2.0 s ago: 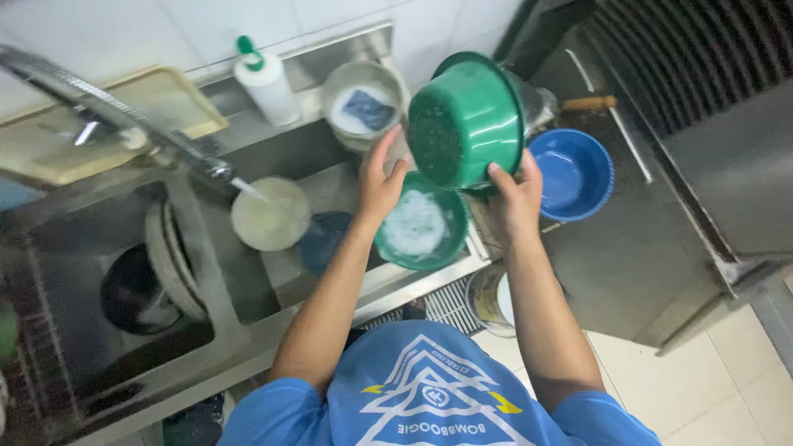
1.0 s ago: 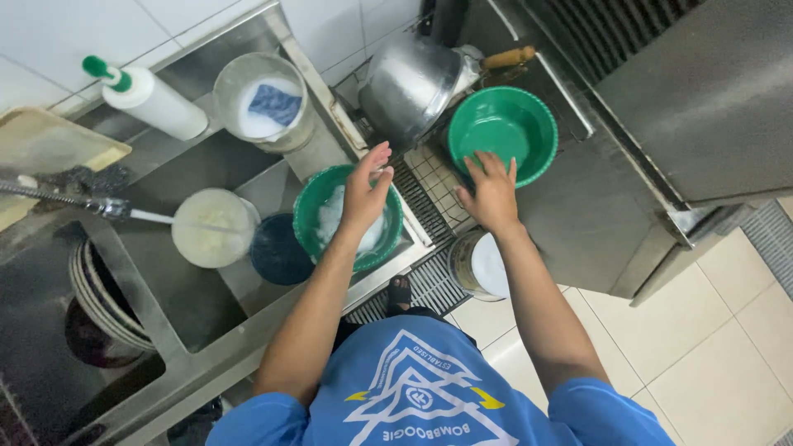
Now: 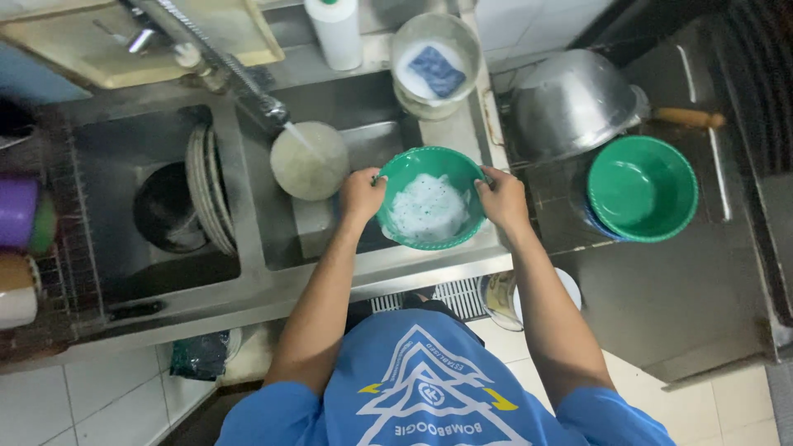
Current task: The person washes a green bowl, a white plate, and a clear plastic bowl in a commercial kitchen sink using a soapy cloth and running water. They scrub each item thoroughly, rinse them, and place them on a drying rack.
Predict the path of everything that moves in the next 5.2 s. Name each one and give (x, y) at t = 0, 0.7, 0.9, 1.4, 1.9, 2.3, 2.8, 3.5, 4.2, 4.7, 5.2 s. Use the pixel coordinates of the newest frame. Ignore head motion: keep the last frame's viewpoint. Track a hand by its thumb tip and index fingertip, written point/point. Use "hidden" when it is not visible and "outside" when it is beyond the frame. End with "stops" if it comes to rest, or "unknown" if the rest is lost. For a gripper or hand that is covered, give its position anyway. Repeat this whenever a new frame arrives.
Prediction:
green plastic bowl: (431, 198) (292, 190) (285, 191) (276, 151) (300, 151) (312, 151) (310, 155) (285, 160) (309, 143) (294, 147) (294, 154)
left hand: (386, 180)/(383, 174) (296, 169)/(297, 162) (301, 152)/(315, 159) (318, 142)/(318, 137) (280, 157)/(296, 155) (274, 154)/(285, 157) (289, 163)/(277, 143) (280, 163)/(260, 148) (306, 170)/(291, 153) (292, 171)/(277, 155) (291, 167)/(281, 179)
right hand: (481, 181)/(479, 168) (336, 167)/(335, 147) (323, 168)/(323, 151) (311, 170)/(302, 161) (372, 149)/(382, 142) (379, 148)/(381, 144) (365, 141)/(370, 135) (336, 136)/(340, 129) (373, 142)/(361, 147) (334, 134)/(340, 135) (315, 204)/(311, 202)

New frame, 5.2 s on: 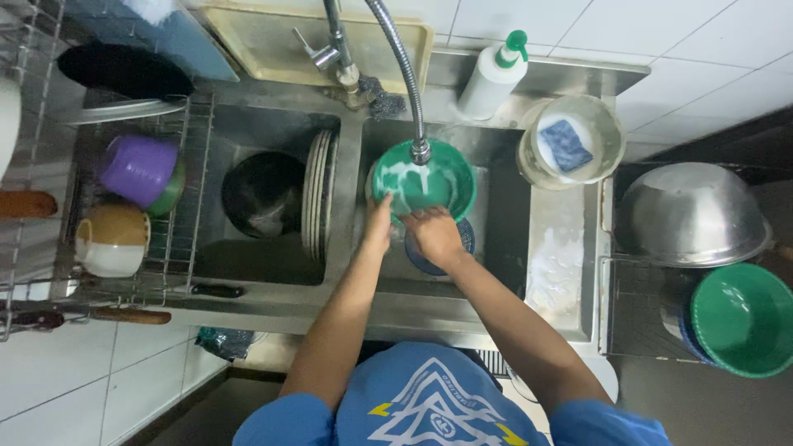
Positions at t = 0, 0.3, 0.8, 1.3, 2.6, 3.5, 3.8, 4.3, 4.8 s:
green plastic bowl: (424, 182) (439, 183) (435, 169) (412, 188) (432, 197) (446, 197) (432, 189) stops
left hand: (395, 185)/(375, 190) (394, 189)/(411, 196) (401, 180)/(404, 175) (390, 185)/(373, 179) (388, 183)/(392, 191) (368, 194)/(378, 190) (374, 189)/(380, 189) (371, 184)/(379, 186) (401, 185)/(395, 188)
right hand: (411, 228)/(407, 225) (451, 206)/(451, 199) (470, 204)/(481, 183) (440, 213)/(444, 211) (437, 222)/(440, 218) (450, 254)/(430, 232) (433, 240)/(414, 226) (438, 239)/(424, 229) (436, 241)/(423, 228)

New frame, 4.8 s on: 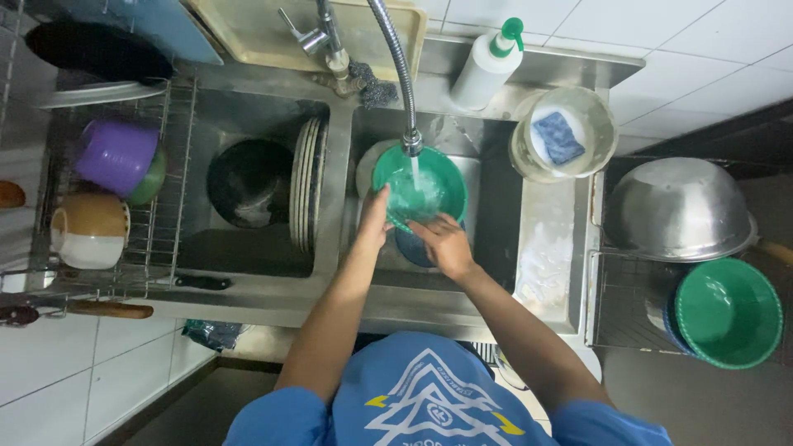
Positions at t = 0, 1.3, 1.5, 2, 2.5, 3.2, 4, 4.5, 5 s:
green plastic bowl: (420, 187) (438, 165) (439, 166) (432, 178) (444, 168) (426, 168) (443, 169) (438, 187) (424, 196)
left hand: (387, 181)/(382, 185) (425, 144)/(414, 144) (426, 150)/(410, 155) (414, 165)/(424, 141) (416, 146)/(412, 150) (397, 159)/(390, 163) (432, 183)/(445, 157) (403, 169)/(400, 167) (395, 189)/(391, 188)
right hand: (423, 238)/(410, 226) (465, 223)/(456, 218) (463, 225)/(454, 219) (463, 226)/(453, 220) (462, 230)/(452, 223) (466, 228)/(456, 222) (479, 226)/(471, 221) stops

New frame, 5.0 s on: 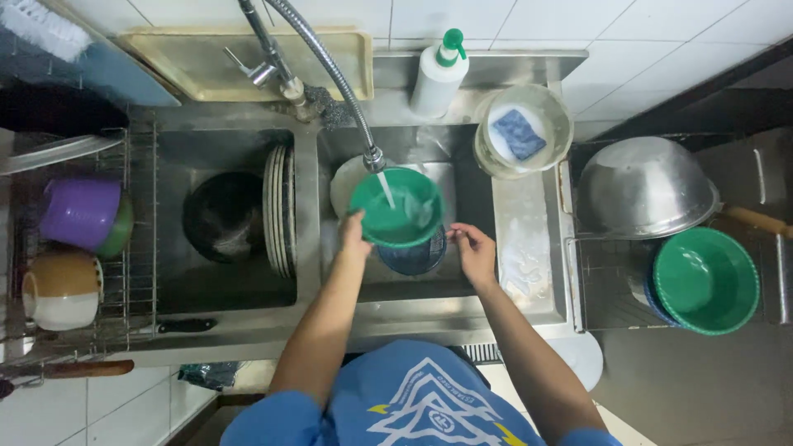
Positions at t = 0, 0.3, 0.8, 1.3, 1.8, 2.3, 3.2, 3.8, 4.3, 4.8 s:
green plastic bowl: (396, 208) (402, 210) (404, 189) (408, 210) (404, 215) (376, 216) (399, 191) (421, 192) (407, 187) (398, 185)
left hand: (367, 205)/(364, 204) (397, 196)/(397, 179) (383, 198)/(371, 189) (399, 204)/(398, 180) (390, 207)/(390, 192) (367, 247)/(384, 221) (362, 185)/(364, 188) (353, 196)/(343, 182) (352, 199)/(352, 183) (388, 186)/(389, 184)
right hand: (457, 232)/(448, 227) (459, 232)/(450, 226) (462, 231)/(454, 226) (457, 229)/(449, 224) (455, 227)/(446, 221) (390, 172)/(385, 165) (439, 203)/(449, 180) (435, 201)/(449, 189) (422, 194)/(436, 185) (414, 198)/(415, 160)

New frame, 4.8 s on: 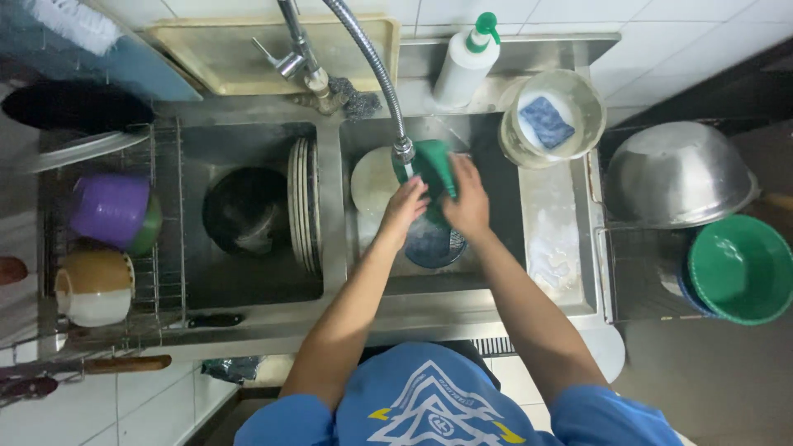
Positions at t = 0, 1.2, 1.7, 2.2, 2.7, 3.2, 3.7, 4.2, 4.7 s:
green plastic bowl: (742, 269) (742, 269) (742, 269) (742, 269) (742, 269) (754, 270) outside (790, 317) (733, 304)
green plastic bowl: (430, 180) (432, 186) (522, 202) (779, 267) (721, 263) (721, 263) (779, 301) (764, 319) (724, 307)
blue plastic bowl: (689, 290) (689, 290) (689, 290) (689, 290) (678, 262) (669, 241) (748, 280) (755, 303) (722, 295)
small steel pot: (670, 275) (670, 275) (670, 275) (670, 275) (659, 259) (649, 246) (700, 259) (715, 273) (691, 267)
left hand: (418, 180)/(418, 178) (397, 182)/(384, 167) (467, 174)/(462, 166) (628, 226)/(636, 217) (639, 258)/(641, 245) (624, 256)/(625, 248) (703, 272)/(681, 234) (721, 283)/(738, 241) (679, 299)/(684, 264)
right hand: (446, 193)/(448, 153) (454, 185)/(458, 177) (565, 219)/(571, 211) (717, 304)/(730, 291) (655, 291)/(674, 275) (662, 292)/(671, 281) (700, 300)/(707, 312) (725, 297)/(732, 301) (705, 283)/(704, 288)

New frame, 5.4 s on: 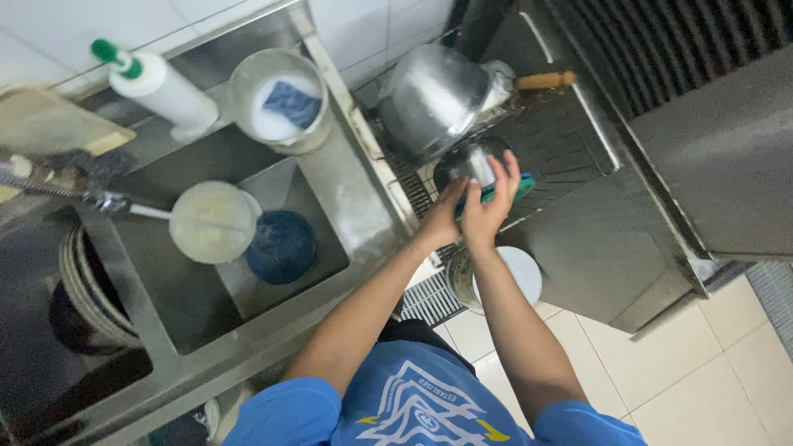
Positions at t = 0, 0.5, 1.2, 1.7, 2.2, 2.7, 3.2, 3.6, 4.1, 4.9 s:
green plastic bowl: (513, 190) (468, 201) stops
green plastic bowl: (519, 193) (468, 209) stops
blue plastic bowl: (507, 185) (465, 194) stops
small steel pot: (472, 170) (450, 175) stops
clear plastic bowl: hidden hidden (228, 274) (228, 274) (228, 274) (228, 274) (226, 250) (273, 185) (267, 192) (260, 230)
blue scrubbing cloth: (291, 104) (291, 104) (291, 104) (291, 104) (291, 104) (291, 104) (291, 104) (291, 104) (272, 90) (245, 216)
left hand: (465, 219)/(468, 177) (344, 205)/(347, 189) (222, 273)/(220, 259) (217, 265)/(215, 252) outside outside (145, 254)/(171, 271) (208, 219)/(207, 208) (185, 215)/(192, 205) (171, 247)/(183, 240)
right hand: (476, 181)/(488, 157) (337, 194)/(324, 190) (306, 272)/(303, 263) (258, 230)/(264, 232) (212, 221)/(211, 220) (230, 248)/(248, 248) (182, 244)/(179, 243) (233, 142)/(227, 140) (288, 100)/(274, 82) (252, 222)/(251, 210)

